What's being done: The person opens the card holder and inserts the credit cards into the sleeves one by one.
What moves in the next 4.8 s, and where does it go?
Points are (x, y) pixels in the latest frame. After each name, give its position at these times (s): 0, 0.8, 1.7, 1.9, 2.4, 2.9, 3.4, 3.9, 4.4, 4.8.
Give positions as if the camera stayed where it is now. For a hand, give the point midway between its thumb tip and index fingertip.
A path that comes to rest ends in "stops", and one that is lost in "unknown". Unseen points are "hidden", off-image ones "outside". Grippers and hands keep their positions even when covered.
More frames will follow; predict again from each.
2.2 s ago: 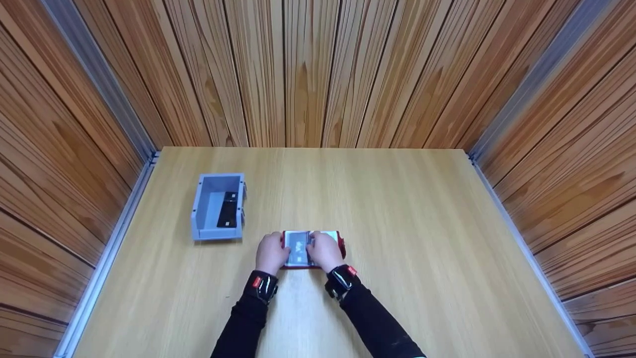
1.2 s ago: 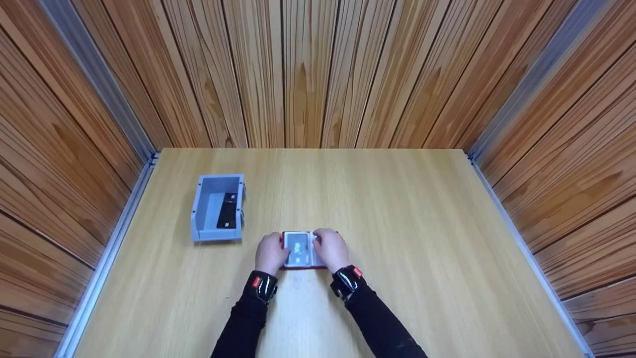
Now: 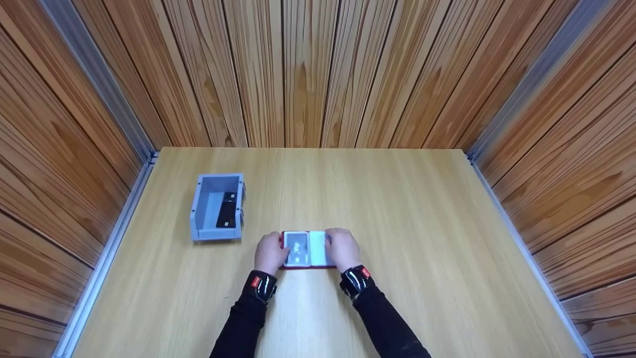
right hand: (331, 238) (330, 241) (317, 244) (314, 244) (311, 244) (309, 242) stops

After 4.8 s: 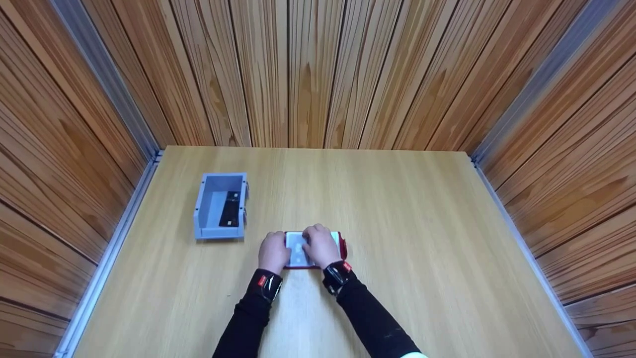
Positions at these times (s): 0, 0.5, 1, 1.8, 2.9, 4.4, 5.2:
left hand: (291, 247) (292, 247) (281, 231) (231, 208) (233, 219) (233, 211) (226, 205)

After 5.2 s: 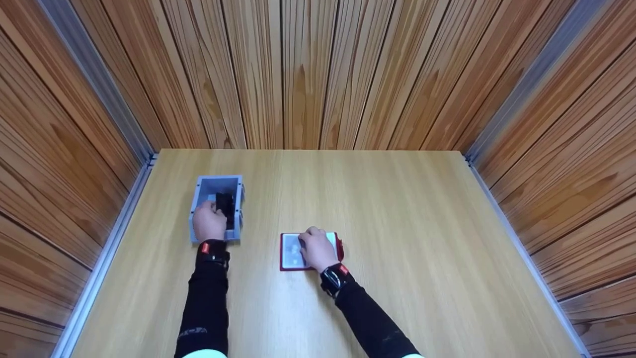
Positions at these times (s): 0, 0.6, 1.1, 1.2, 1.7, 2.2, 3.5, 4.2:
black credit card: (224, 206) (222, 197) (248, 198) (251, 201) (266, 208) (282, 217) (305, 226) (311, 229)
left hand: (222, 208) (219, 198) (243, 200) (247, 202) (262, 210) (277, 218) (301, 227) (296, 229)
right hand: (306, 244) (305, 244) (305, 244) (305, 244) (306, 242) (316, 230) (319, 222) (324, 224)

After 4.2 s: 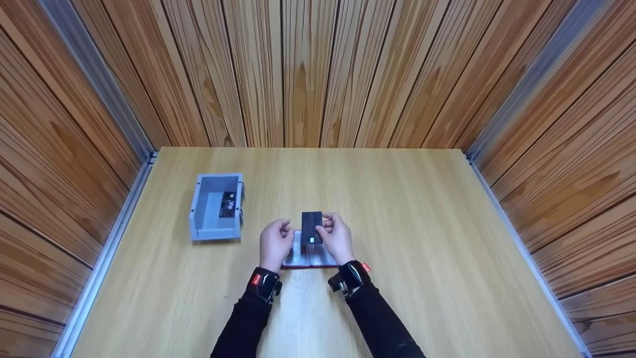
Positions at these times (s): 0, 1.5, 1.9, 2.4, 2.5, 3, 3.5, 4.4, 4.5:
black credit card: (312, 228) (316, 238) (315, 240) (315, 240) (314, 240) (316, 238) (312, 244) (307, 248) (306, 248)
left hand: (296, 227) (288, 248) stops
right hand: (325, 222) (328, 231) (327, 233) (327, 233) (328, 233) (329, 232) (326, 237) (320, 241) (319, 241)

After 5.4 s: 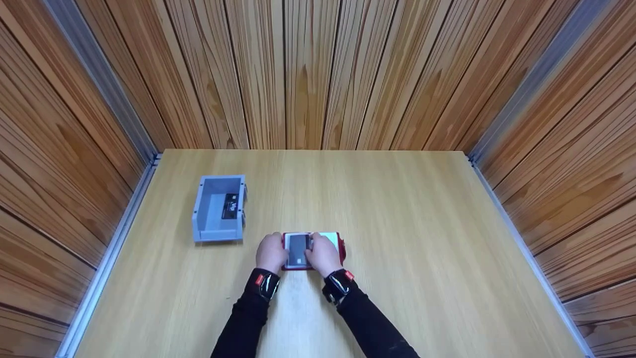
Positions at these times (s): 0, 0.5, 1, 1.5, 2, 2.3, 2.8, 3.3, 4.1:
right hand: (313, 246) (312, 246) (310, 249) (317, 239) (329, 236) (331, 238) (333, 239) (331, 242) (329, 244)

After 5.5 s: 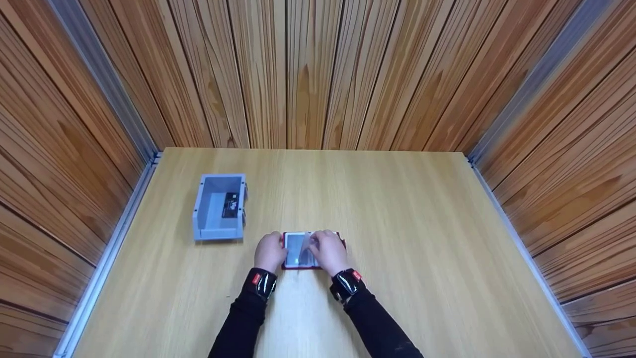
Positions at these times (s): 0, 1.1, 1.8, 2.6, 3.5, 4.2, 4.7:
left hand: (289, 248) (289, 246) (274, 225) (233, 205) stops

